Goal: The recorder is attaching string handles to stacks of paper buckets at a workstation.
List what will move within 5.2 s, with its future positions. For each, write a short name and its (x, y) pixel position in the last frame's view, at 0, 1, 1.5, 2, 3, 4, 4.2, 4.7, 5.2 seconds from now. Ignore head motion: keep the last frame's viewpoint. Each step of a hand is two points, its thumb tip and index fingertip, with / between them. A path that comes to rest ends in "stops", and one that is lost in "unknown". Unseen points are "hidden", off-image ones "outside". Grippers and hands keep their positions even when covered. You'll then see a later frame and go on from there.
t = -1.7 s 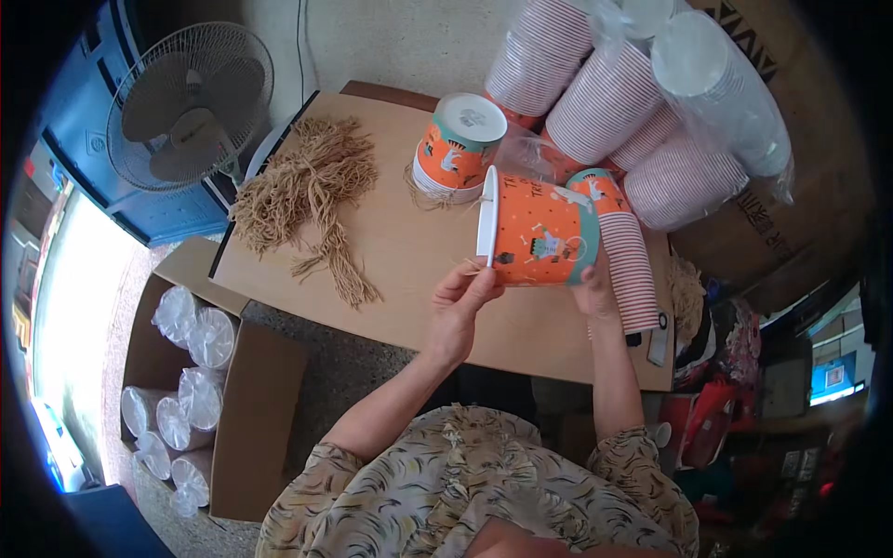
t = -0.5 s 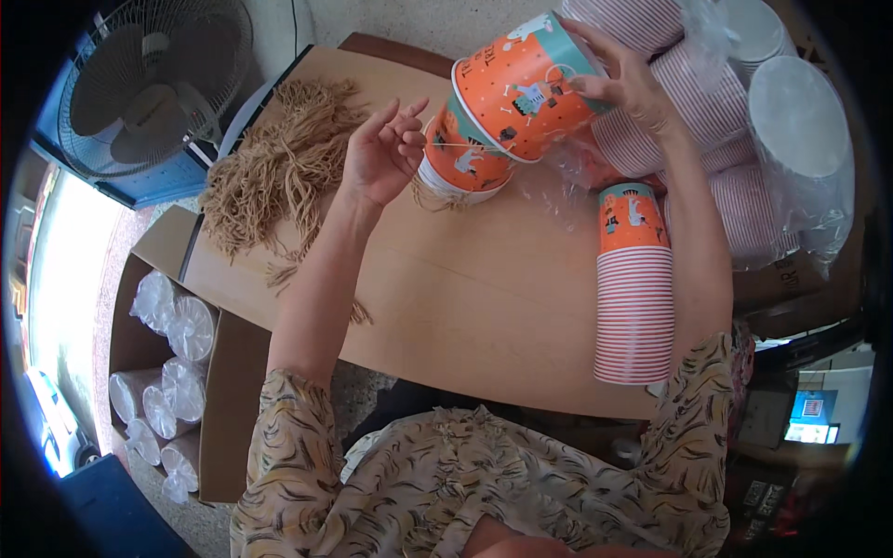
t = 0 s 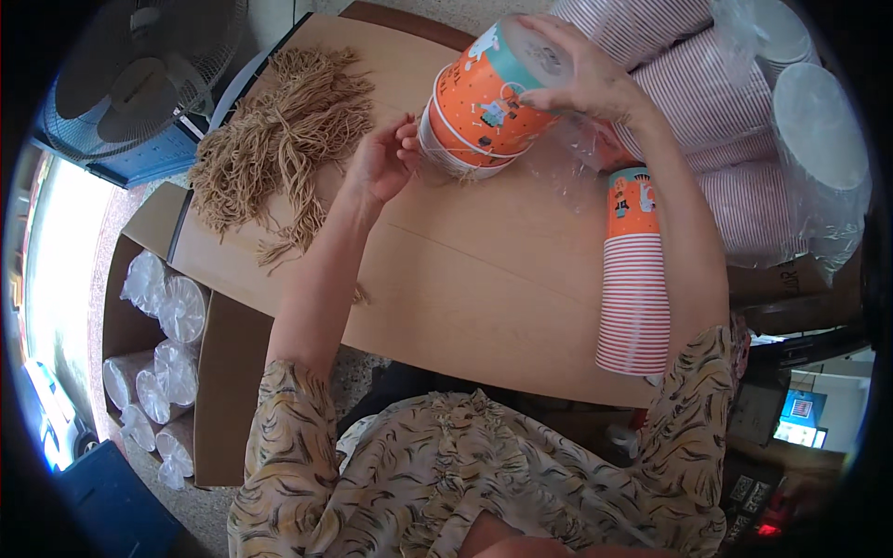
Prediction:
orange printed paper bucket: (497, 92) (484, 104) (481, 103) (489, 98) (502, 106) stops
orange printed paper bucket: hidden hidden hidden hidden (631, 385) (516, 276) stops
tan twine string: hidden hidden hidden hidden hidden hidden (428, 328) (458, 348) (467, 356)
left hand: (401, 115)/(410, 117) (446, 162)/(448, 166) (434, 156)/(436, 164) (418, 190)/(415, 178) (619, 359)/(620, 349) (442, 385)/(448, 377) (447, 396)/(447, 389) (450, 407)/(447, 401) (475, 401)/(473, 395)
right hand: (528, 99)/(521, 17) (506, 124)/(498, 41) (505, 125)/(498, 47) (494, 204)/(539, 159) (631, 401)/(626, 400) (444, 379)/(431, 349) (446, 374)/(434, 369) (471, 402)/(471, 396) (489, 402)/(481, 398)

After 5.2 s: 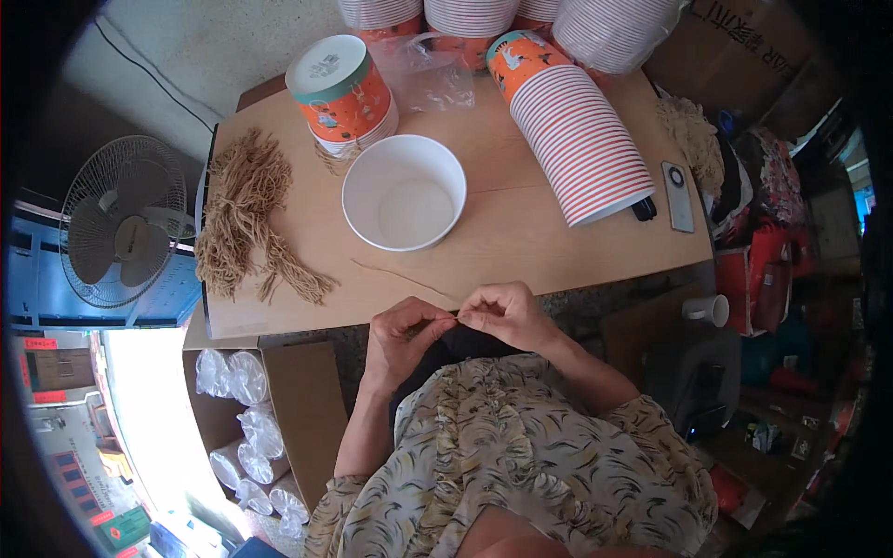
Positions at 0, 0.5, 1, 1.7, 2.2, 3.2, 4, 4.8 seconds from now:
orange printed paper bucket: (403, 194) (403, 194) (399, 197) (415, 261) (415, 269) (383, 247) (383, 221) (381, 223)
tan twine string: (419, 285) (421, 284) (531, 293) (430, 224) (439, 237) (455, 264) (457, 283) (444, 308)
left hand: (450, 323)/(446, 318) (458, 309)/(456, 311) (410, 235)/(409, 225) (372, 257)/(379, 229) (375, 267)/(387, 255) (367, 281)/(371, 266) (373, 281)/(379, 264) (419, 316)/(413, 305)
right hand: (463, 318)/(461, 319) (482, 308)/(481, 307) (566, 289)/(566, 288) (445, 217)/(446, 208) (433, 232)/(436, 228) (457, 234)/(458, 228) (435, 236)/(437, 236) (442, 287)/(444, 286)

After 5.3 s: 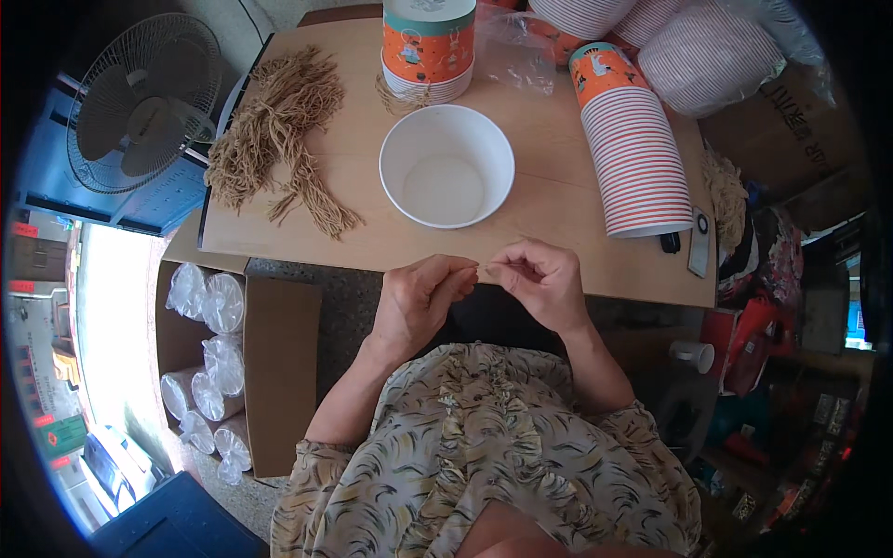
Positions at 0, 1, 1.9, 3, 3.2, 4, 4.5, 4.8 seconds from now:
orange printed paper bucket: (446, 167) (458, 212) (437, 191) (449, 170) stops
tan twine string: (483, 268) (478, 265) (489, 240) (488, 245) (505, 236) (507, 232) (491, 225) (489, 230)
left hand: (466, 275)/(468, 269) (443, 296)/(453, 276) (440, 267)/(469, 246) (482, 236)/(497, 235) (485, 229)/(485, 249) (487, 233)/(491, 243) (477, 240)/(484, 229) (478, 238)/(479, 224)
right hand: (494, 266)/(494, 263) (481, 255)/(485, 260) (499, 237)/(497, 238) (498, 255)/(495, 262) (523, 229)/(512, 233) (525, 228)/(524, 228) (504, 220)/(500, 225) (496, 226)/(495, 231)

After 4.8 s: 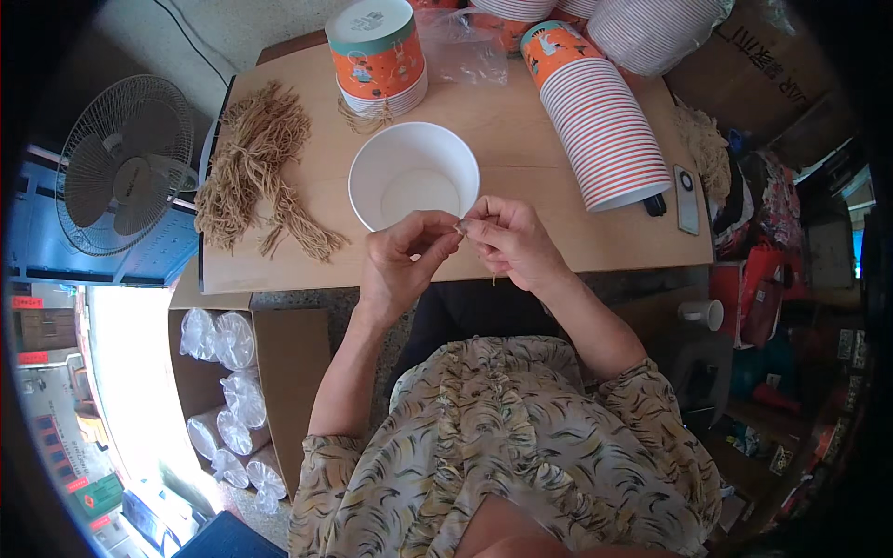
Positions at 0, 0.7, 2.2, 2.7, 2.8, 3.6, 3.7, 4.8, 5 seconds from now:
left hand: (453, 237)/(452, 223) (440, 222)/(441, 216) (452, 233)/(456, 228) (450, 239)/(448, 238) (450, 236)/(447, 236) (449, 233)/(452, 216) (449, 234)/(453, 213) (450, 246)/(451, 234) (444, 248)/(445, 236)
right hand: (468, 223)/(469, 228) (477, 229)/(472, 218) (467, 215)/(461, 220) (463, 234)/(461, 237) (466, 229)/(461, 236) (470, 218)/(468, 225) (472, 215)/(471, 224) (490, 245)/(497, 249) (513, 232)/(515, 237)

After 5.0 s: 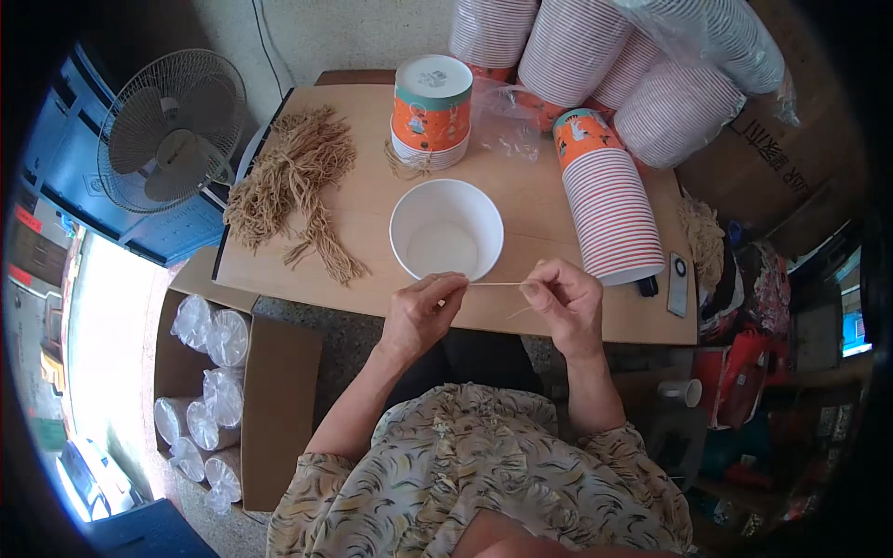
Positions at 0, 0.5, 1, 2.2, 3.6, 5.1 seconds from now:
orange printed paper bucket: (446, 232) (423, 216) (436, 211) (436, 211) (439, 248) (458, 247)
tan twine string: (495, 285) (515, 253) (504, 224) (483, 292) (480, 258) (478, 242)
left hand: (462, 292)/(464, 282) (431, 275)/(433, 257) (480, 299)/(490, 300) (459, 316)/(459, 316) (420, 310)/(424, 299) (438, 312)/(462, 302)
right hand: (527, 285)/(528, 290) (553, 249)/(544, 227) (533, 256)/(523, 240) (479, 313)/(475, 313) (469, 266)/(477, 269) (472, 298)/(469, 294)

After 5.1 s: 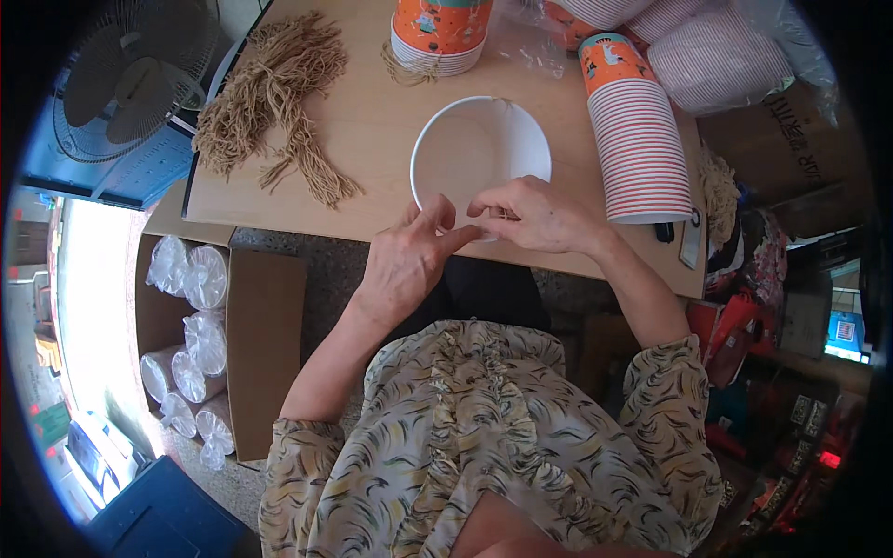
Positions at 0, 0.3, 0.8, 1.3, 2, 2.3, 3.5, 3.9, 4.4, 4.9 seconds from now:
orange printed paper bucket: (480, 165) (457, 153) (462, 147) (482, 155) (500, 152) stops
tan twine string: (497, 160) (475, 163) (439, 154) (496, 190) (498, 175) (498, 193) (507, 185) (507, 184) (500, 187) (483, 197)
left hand: (445, 241)/(475, 230) (447, 225)/(469, 213) (460, 223)/(473, 210) (467, 224)/(463, 216) (472, 181)/(473, 187) (487, 192)/(491, 198) (481, 212)/(485, 208) (478, 213)/(480, 203) (475, 212)/(473, 199) (465, 214)/(461, 207)
right hand: (488, 226)/(482, 221) (510, 171)/(507, 151) (477, 218)/(468, 220) (518, 187)/(515, 180) (507, 192)/(504, 184) (505, 202)/(503, 194) (507, 188)/(506, 192) (497, 192)/(501, 198) (492, 197)/(497, 204) (497, 182)/(495, 191)

